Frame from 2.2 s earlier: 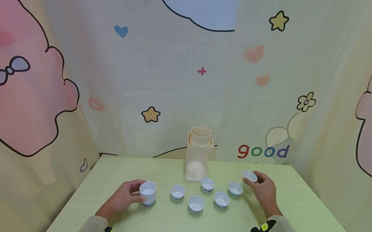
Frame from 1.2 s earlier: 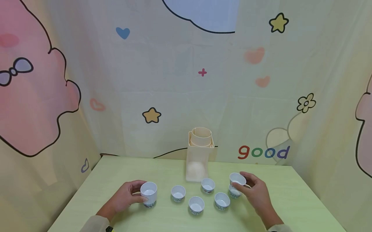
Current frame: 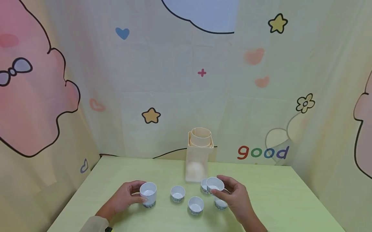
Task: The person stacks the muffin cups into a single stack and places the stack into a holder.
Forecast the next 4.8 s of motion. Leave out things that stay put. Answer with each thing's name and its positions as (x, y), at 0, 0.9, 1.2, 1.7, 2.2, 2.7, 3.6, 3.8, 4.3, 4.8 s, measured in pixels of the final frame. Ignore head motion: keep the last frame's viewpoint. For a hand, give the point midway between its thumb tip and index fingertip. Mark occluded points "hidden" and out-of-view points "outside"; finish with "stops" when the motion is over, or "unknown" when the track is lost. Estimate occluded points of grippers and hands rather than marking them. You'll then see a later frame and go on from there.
white patterned muffin cup: (216, 186) (194, 191) (186, 194) (177, 195) (166, 194) (160, 190) (154, 184) (153, 185) (150, 185) (148, 186)
right hand: (214, 179) (194, 186) (188, 187) (178, 188) (169, 187) (163, 183) (158, 178) (157, 178) (154, 178) (153, 178)

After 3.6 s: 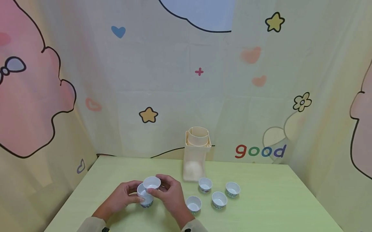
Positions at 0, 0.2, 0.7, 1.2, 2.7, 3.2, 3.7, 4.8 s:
white patterned muffin cup: (152, 184) (150, 184) (147, 184) (146, 186) (146, 190) stops
right hand: (156, 178) (154, 178) (151, 177) (151, 178) (151, 183) (160, 184) (186, 185) (232, 177)

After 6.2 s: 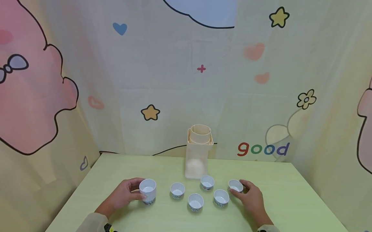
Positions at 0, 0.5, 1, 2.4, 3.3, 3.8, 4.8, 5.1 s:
white patterned muffin cup: (235, 187) (235, 183) (228, 179) (188, 185) (160, 184) (153, 182) (148, 184) (148, 186)
right hand: (233, 180) (233, 176) (225, 173) (188, 179) (163, 178) (157, 175) (152, 176) (152, 178)

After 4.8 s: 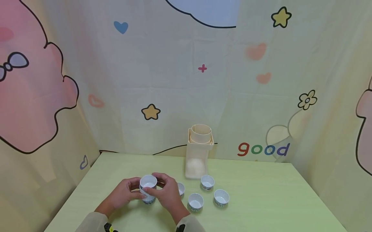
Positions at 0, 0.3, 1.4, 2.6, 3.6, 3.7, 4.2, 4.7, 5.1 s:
right hand: (153, 176) (153, 178) (156, 181) (192, 176) (219, 187) stops

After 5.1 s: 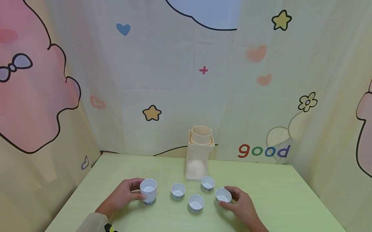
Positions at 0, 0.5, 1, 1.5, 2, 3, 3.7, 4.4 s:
white patterned muffin cup: (224, 197) (221, 193) (218, 190) (214, 188) (207, 186) (186, 182) (169, 182) (157, 182)
right hand: (220, 189) (218, 185) (215, 182) (211, 180) (205, 178) (186, 176) (171, 175) (159, 175)

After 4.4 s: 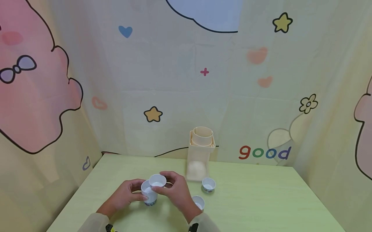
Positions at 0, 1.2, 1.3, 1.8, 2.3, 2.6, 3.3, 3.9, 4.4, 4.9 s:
white patterned muffin cup: (158, 182) (149, 185) stops
right hand: (160, 176) (153, 179) (153, 179) (154, 180) (155, 180) (160, 180) (194, 175) (209, 175) (208, 178) (208, 179)

